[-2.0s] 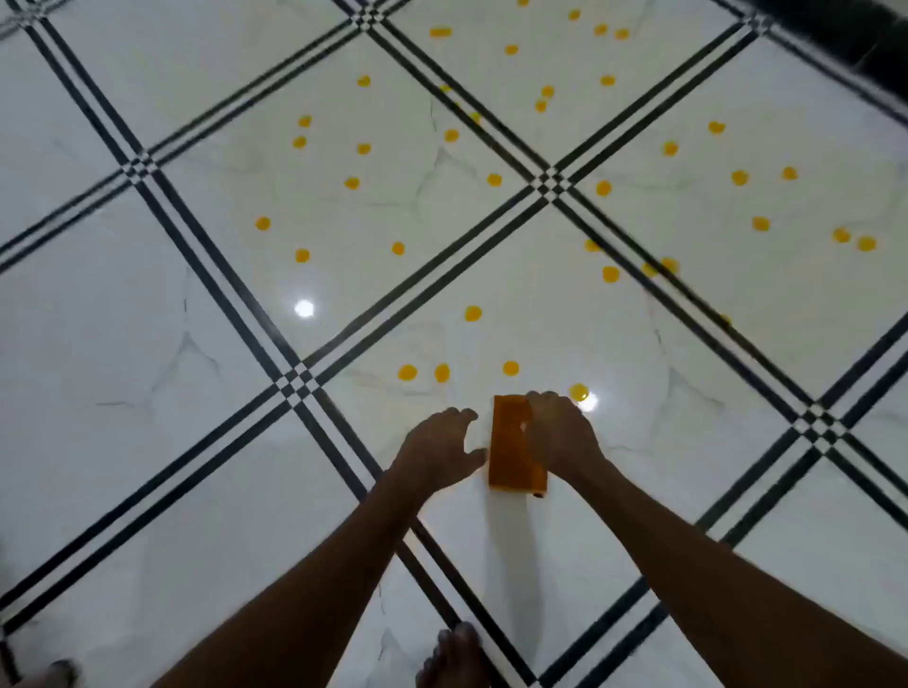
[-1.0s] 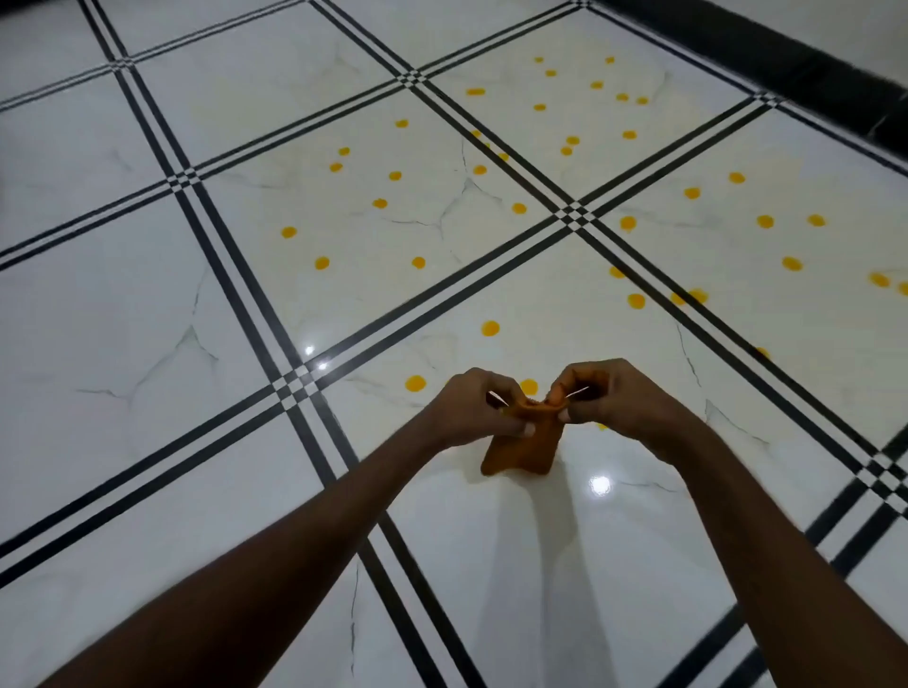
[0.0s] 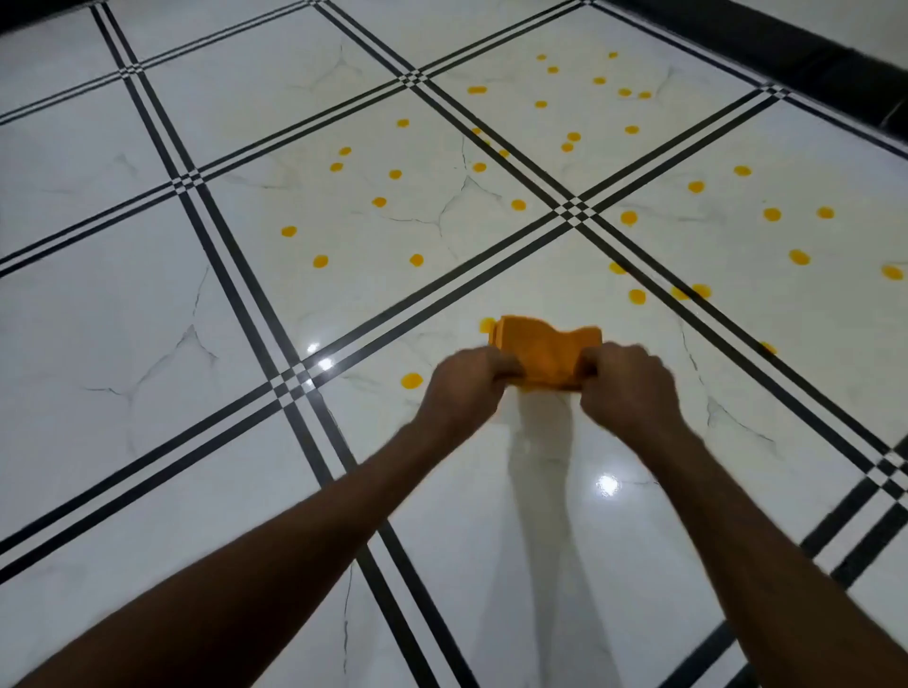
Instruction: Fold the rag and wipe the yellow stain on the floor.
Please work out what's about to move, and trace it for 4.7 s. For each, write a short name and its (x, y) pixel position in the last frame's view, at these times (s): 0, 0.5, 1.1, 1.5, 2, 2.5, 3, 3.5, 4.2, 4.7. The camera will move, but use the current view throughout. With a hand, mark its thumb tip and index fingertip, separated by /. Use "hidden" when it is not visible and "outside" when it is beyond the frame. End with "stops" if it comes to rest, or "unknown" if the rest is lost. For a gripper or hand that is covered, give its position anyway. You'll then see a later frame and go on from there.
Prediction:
orange rag: (546, 353) (569, 413) (503, 410) (525, 403) (524, 420) (500, 370) (495, 330) (483, 319) (519, 300) (529, 346)
left hand: (501, 380)/(520, 370) (433, 410)/(426, 380) (393, 388)/(384, 352) (388, 390)/(377, 346) (408, 387)/(375, 349) (386, 401)/(362, 354) (353, 387)/(327, 346) (370, 397)/(335, 330) (378, 393)/(356, 311) (484, 363)/(453, 288)
right hand: (594, 381)/(583, 368) (535, 413)/(560, 371) (466, 422)/(479, 368) (491, 402)/(517, 358) (483, 417)/(510, 370) (471, 386)/(482, 341) (465, 332)/(475, 301) (449, 320)/(467, 284) (482, 313)/(495, 273) (508, 358)/(506, 315)

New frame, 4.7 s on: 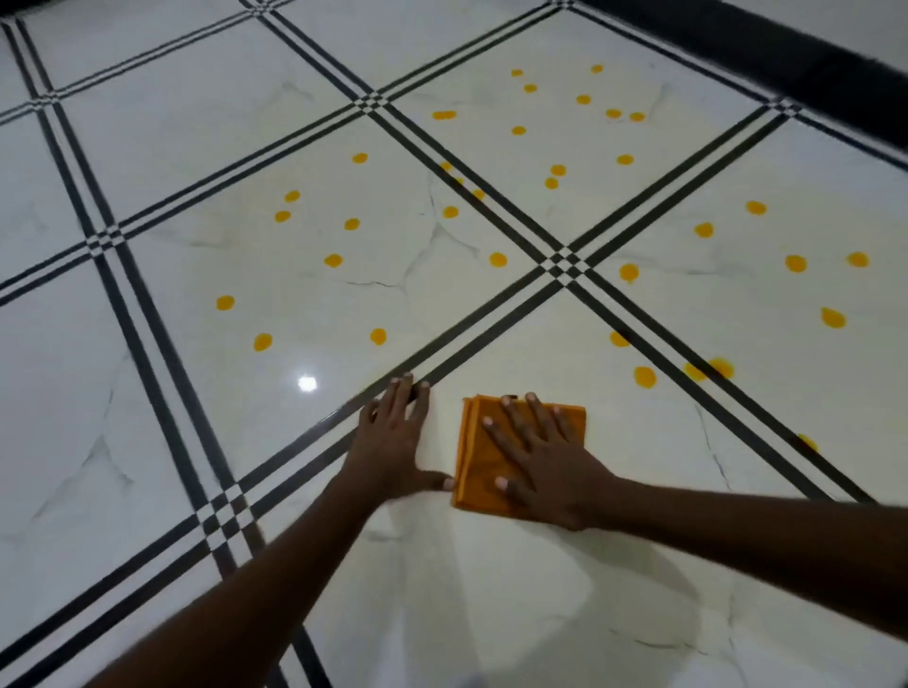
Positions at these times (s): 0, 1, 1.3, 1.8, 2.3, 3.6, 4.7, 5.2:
orange rag: (518, 458) (648, 388) (694, 365) (746, 441) (696, 445) (791, 372) (811, 429) (736, 410)
left hand: (463, 483)/(422, 378) (525, 450)/(492, 342) (566, 443)/(531, 342) (577, 446)/(531, 343) (611, 465)/(577, 363) (597, 455)/(577, 362) (617, 419)/(602, 337) (590, 385)/(579, 325)
right hand: (492, 478)/(489, 413) (608, 376)/(642, 334) (660, 356)/(693, 322) (706, 419)/(759, 391) (654, 432)/(695, 391) (744, 379)/(735, 381) (753, 406)/(790, 375) (678, 406)/(706, 381)

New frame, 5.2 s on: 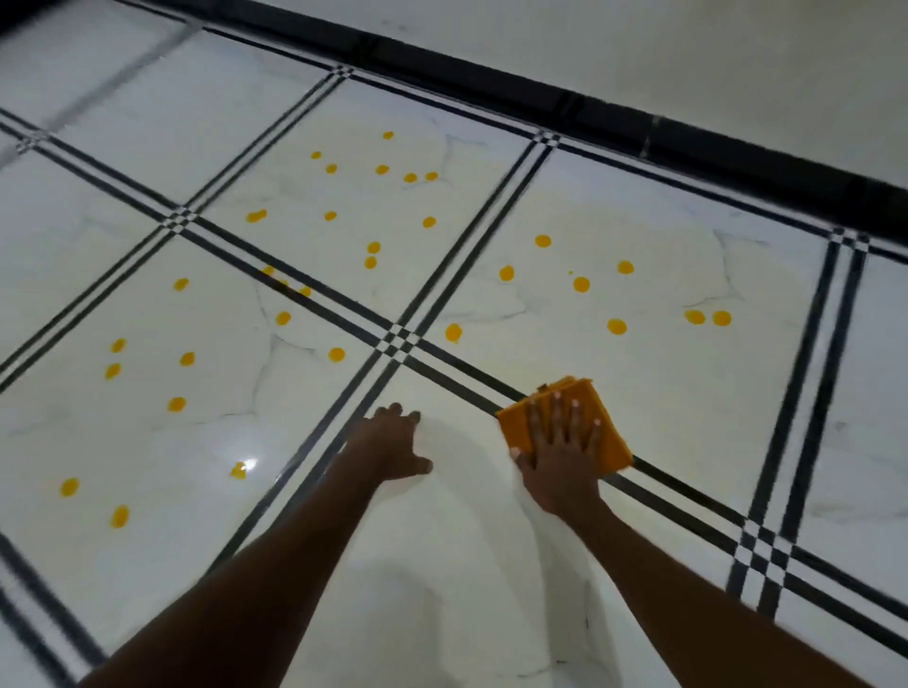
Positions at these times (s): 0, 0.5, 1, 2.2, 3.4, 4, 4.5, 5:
orange rag: (565, 436) (485, 400) (485, 362) (530, 339) (568, 281) (566, 282) (636, 298) (674, 307)
left hand: (435, 464)/(419, 404) (430, 442)/(390, 364) (430, 442)/(373, 368) (462, 376)/(434, 290) (504, 359)/(485, 287) (493, 362)/(485, 289) (582, 367)/(571, 295) (578, 371)/(575, 298)
right hand: (518, 449)/(541, 413) (451, 423)/(454, 381) (452, 380)/(455, 344) (495, 354)/(511, 321) (533, 290)/(539, 266) (535, 290)/(540, 266) (594, 299)/(610, 274) (638, 306)/(655, 283)

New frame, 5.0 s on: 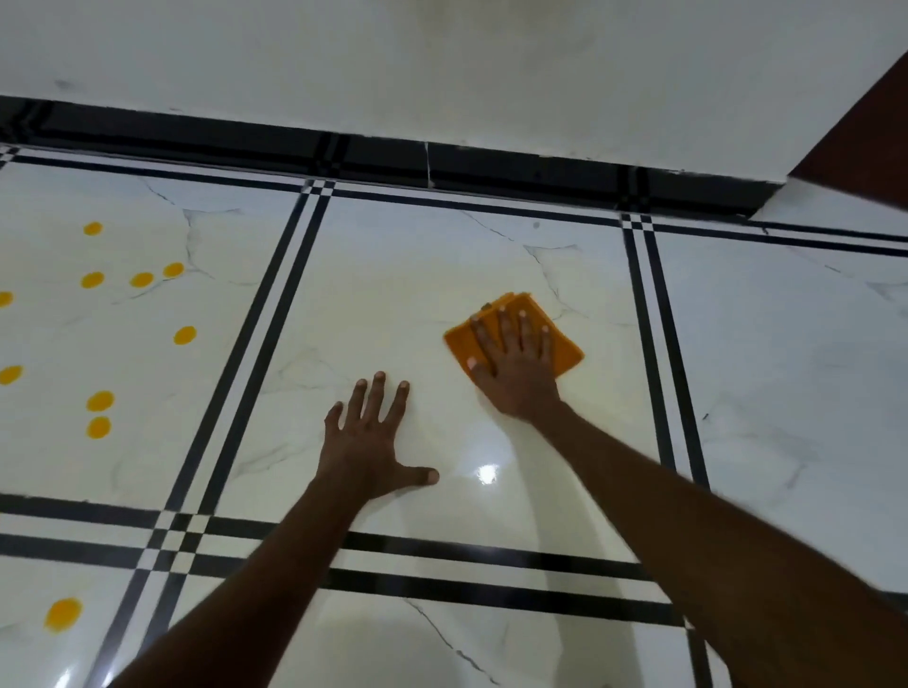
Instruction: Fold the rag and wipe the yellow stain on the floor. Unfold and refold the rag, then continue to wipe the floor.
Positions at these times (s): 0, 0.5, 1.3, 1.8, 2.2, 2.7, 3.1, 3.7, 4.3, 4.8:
orange rag: (512, 345) (483, 358) (466, 400) (529, 422) (561, 396) (408, 371) (314, 393) (185, 510) (164, 517) outside
left hand: (436, 470)/(401, 376) (389, 486)/(356, 394) (372, 496)/(335, 405) (361, 518)/(322, 428) (421, 501)/(391, 417) (288, 496)/(244, 426) (227, 563)/(177, 488) (115, 597)/(118, 566) outside outside
right hand: (474, 358)/(484, 321) (452, 375)/(465, 338) (413, 412)/(433, 364) (495, 404)/(523, 361) (531, 380)/(562, 345) (369, 366)/(400, 325) (266, 402)/(291, 355) (119, 543)/(117, 474) (198, 471)/(209, 460) outside

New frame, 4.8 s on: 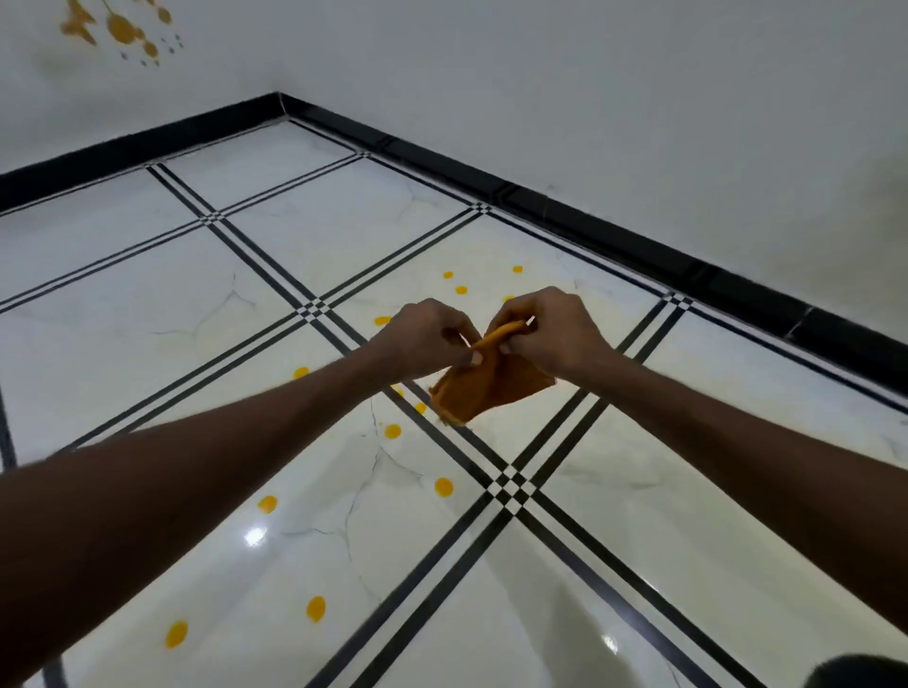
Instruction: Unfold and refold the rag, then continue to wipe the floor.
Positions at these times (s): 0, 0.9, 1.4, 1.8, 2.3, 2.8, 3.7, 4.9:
orange rag: (491, 377) (574, 308) (564, 292) (503, 314) (557, 293) (540, 321) (535, 364) (472, 523)
left hand: (479, 358)/(480, 339) (551, 302)/(562, 291) (591, 195)/(593, 185) (516, 193)/(503, 208) (504, 220)/(510, 219) (504, 276)/(505, 248) (477, 330)/(479, 324) (390, 496)/(391, 453)
right hand: (507, 345)/(492, 336) (605, 198)/(603, 189) (627, 254)/(589, 273) (579, 265)/(523, 324) (628, 237)/(616, 234) (599, 330)/(577, 267) (592, 314)/(588, 311) (437, 517)/(468, 470)

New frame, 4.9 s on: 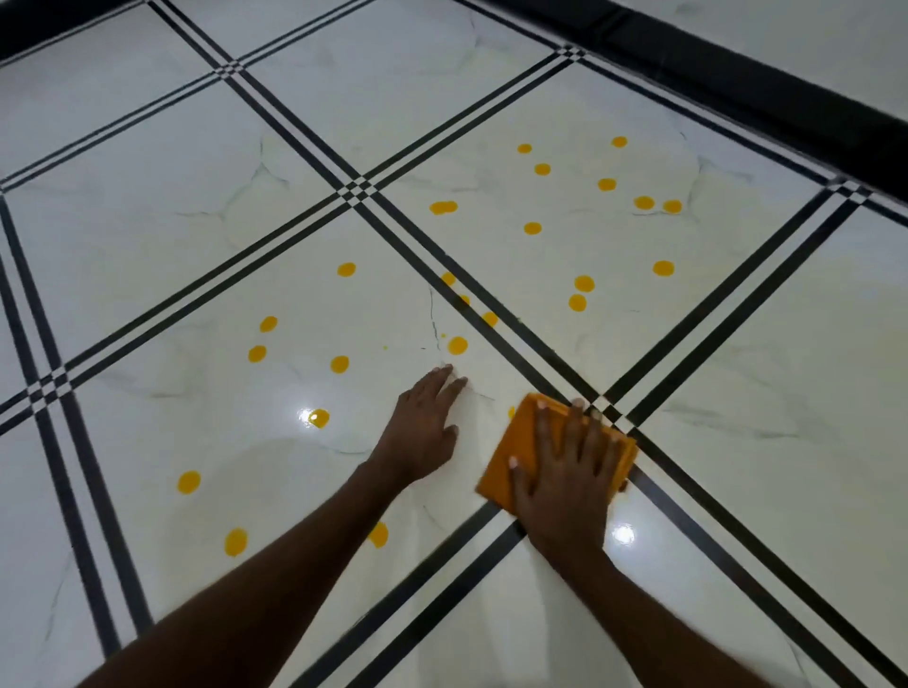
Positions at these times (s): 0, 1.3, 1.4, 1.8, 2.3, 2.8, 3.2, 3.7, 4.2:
orange rag: (556, 465) (405, 474) (434, 452) (370, 442) (355, 380) (343, 396) (279, 420) (247, 502) (274, 483)
left hand: (457, 425)/(458, 376) (294, 499)/(295, 453) (266, 509)/(260, 463) (243, 468)/(231, 423) (198, 424)/(173, 390) (193, 431)/(170, 390) (120, 459)/(91, 434) (132, 484)/(93, 445) (142, 477)/(94, 444)
right hand: (514, 456)/(554, 404) (367, 490)/(376, 423) (402, 463)/(421, 405) (340, 458)/(349, 398) (324, 386)/(345, 338) (309, 403)/(335, 354) (250, 429)/(259, 381) (219, 530)/(204, 475) (247, 515)/(232, 457)

